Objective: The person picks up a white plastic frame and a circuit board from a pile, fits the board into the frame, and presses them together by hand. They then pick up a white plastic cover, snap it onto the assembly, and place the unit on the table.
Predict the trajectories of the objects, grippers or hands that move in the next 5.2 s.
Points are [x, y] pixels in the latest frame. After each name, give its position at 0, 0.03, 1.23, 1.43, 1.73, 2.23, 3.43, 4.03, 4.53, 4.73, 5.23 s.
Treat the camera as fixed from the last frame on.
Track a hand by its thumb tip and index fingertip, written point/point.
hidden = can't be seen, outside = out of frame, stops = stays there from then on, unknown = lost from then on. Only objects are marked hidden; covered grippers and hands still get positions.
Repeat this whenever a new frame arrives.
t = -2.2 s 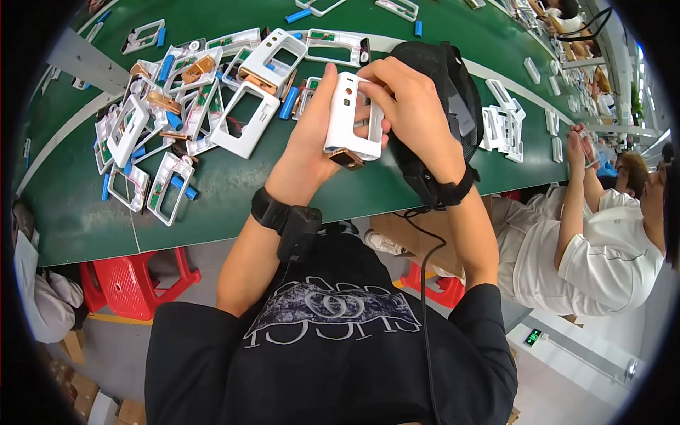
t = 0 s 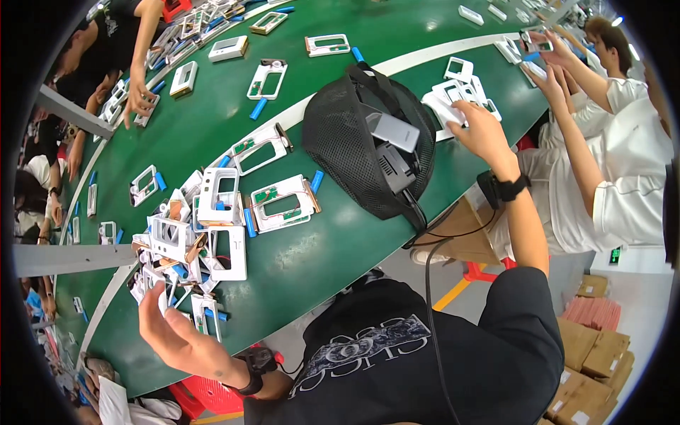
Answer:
white plastic cover: [443, 107] [449, 106] [219, 225] [215, 223] [216, 222] [219, 219] [244, 305] [269, 292] [263, 285] [266, 282] [270, 279]
white frame with circuit board and blue battery: [267, 80] [267, 80] [264, 78] [267, 75] [275, 73] [285, 71] [209, 292] [225, 286] [227, 276] [231, 274] [240, 266]
left hand: [159, 313]/[143, 298] [165, 310]/[147, 293] [209, 221]/[212, 207] [208, 218]/[210, 207] [210, 218]/[212, 208] [212, 216]/[214, 205] [228, 311]/[238, 269] [263, 294]/[260, 267] [260, 292]/[259, 261] [265, 294]/[263, 260] [265, 287]/[267, 259]
right hand: [445, 119]/[448, 104] [448, 117]/[451, 104] [267, 64]/[267, 55] [270, 57]/[269, 52] [278, 54]/[278, 50] [288, 58]/[286, 52] [214, 244]/[177, 244] [238, 234]/[203, 238] [248, 221]/[213, 218] [255, 218]/[218, 212] [256, 212]/[243, 208]

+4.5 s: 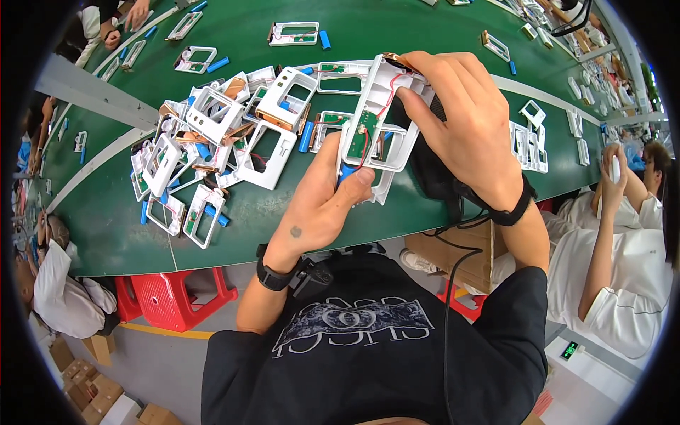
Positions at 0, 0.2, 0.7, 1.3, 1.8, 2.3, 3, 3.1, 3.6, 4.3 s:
white plastic cover: [368, 165] [376, 162] [378, 163] [364, 162] [359, 141] [354, 142] [350, 143] [349, 143] [351, 135] [344, 116]
white frame with circuit board and blue battery: [386, 115] [396, 115] [402, 118] [369, 159] [366, 139] [359, 139] [363, 137] [361, 137] [352, 133] [345, 111]
left hand: [370, 167]/[372, 142] [379, 170]/[378, 142] [376, 165]/[381, 144] [341, 138]/[358, 124] [334, 126]/[356, 109] [327, 116]/[358, 120] [349, 190]/[356, 107] [350, 192]/[353, 109] [343, 142]/[355, 114] [287, 114]/[335, 86]
right hand: [415, 91]/[408, 59] [425, 92]/[421, 57] [445, 84]/[411, 78] [383, 212]/[361, 183] [378, 184]/[354, 162] [372, 186]/[353, 164] [377, 191]/[363, 157] [376, 195]/[359, 160] [364, 190]/[343, 165] [360, 176]/[374, 138]

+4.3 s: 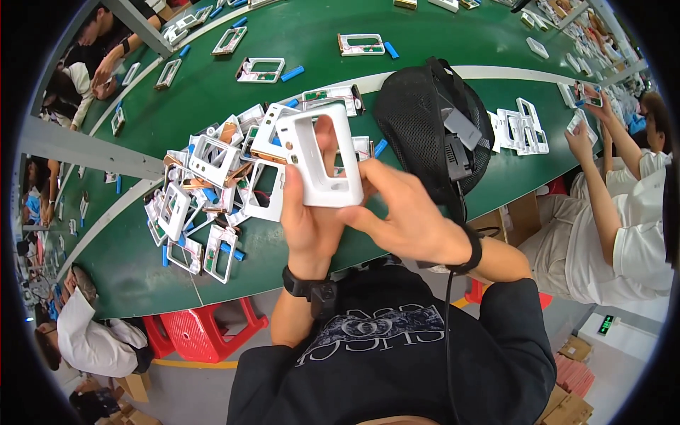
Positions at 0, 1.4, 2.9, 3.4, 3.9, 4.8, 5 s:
white plastic cover: [321, 159] [359, 169] [480, 43] [480, 43] [480, 43] hidden hidden
white frame with circuit board and blue battery: [321, 155] [360, 165] [480, 41] [480, 41] [480, 41] hidden hidden
white plastic cover: hidden hidden [524, 120] [399, 172] [330, 142] [392, 138] [352, 162]
white frame with circuit board and blue battery: [361, 44] [361, 44] [361, 44] [361, 44] [421, 28] [433, 50] [376, 105]
left hand: [273, 166]/[311, 130] [304, 153]/[325, 150] [396, 165]/[402, 157] [369, 157]/[390, 151] [313, 135]/[331, 135] [375, 141]/[373, 132] [330, 154]/[356, 144]
right hand: [345, 210]/[351, 174] [399, 196]/[388, 174] [549, 146]/[498, 103] [423, 205]/[417, 139] [417, 21]/[402, 18] [484, 32]/[484, 22] [453, 84]/[445, 66]

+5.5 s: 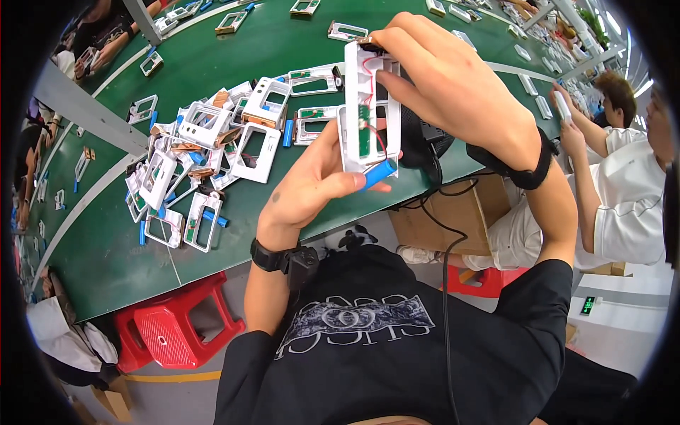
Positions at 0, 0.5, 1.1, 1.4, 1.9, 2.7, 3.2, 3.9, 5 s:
white plastic cover: [367, 143] [380, 148] [385, 144] [391, 136] [383, 128] [385, 130] [380, 130] [380, 133] [380, 145]
white frame with circuit board and blue battery: [372, 104] [371, 97] [384, 101] [384, 98] [378, 96] [381, 97] [388, 95] [392, 97] [401, 122]
left hand: [369, 172]/[377, 117] [384, 148]/[382, 120] [387, 143]/[386, 117] [390, 142]/[390, 111] [384, 137]/[384, 110] [387, 134]/[389, 114] [384, 132]/[386, 113] [383, 127]/[383, 115] [378, 148]/[384, 137]
right hand: [391, 75]/[380, 43] [395, 68]/[386, 46] [402, 78]/[391, 54] [403, 78]/[389, 56] [400, 72]/[386, 49] [402, 73]/[390, 51] [409, 75]/[398, 52] [411, 78]/[403, 51] [420, 86]/[411, 115]

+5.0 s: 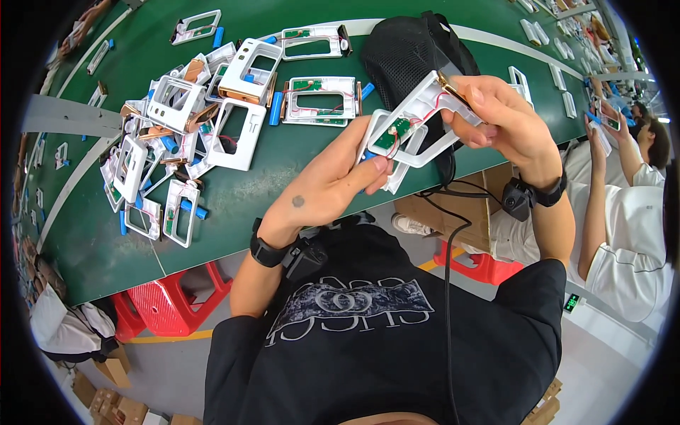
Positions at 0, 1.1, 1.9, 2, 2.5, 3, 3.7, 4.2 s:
white plastic cover: [389, 152] [361, 118] [363, 121] [362, 120] [356, 110] [355, 110] [354, 106] [336, 80]
white frame with circuit board and blue battery: [422, 120] [376, 114] [401, 96] [398, 96] [367, 111] [365, 109] [356, 104] [336, 74]
left hand: [386, 158]/[395, 138] [350, 109]/[368, 90] [368, 118]/[365, 101] [364, 115]/[365, 101] [332, 90]/[355, 78] [319, 82]/[357, 80] [358, 92]/[359, 84] [286, 69]/[330, 52]
right hand: [467, 89]/[440, 119] [391, 173]/[389, 141] [424, 130]/[422, 107] [419, 138]/[422, 109] [378, 171]/[378, 140] [374, 163]/[371, 134] [369, 158]/[361, 128] [380, 148]/[375, 112]

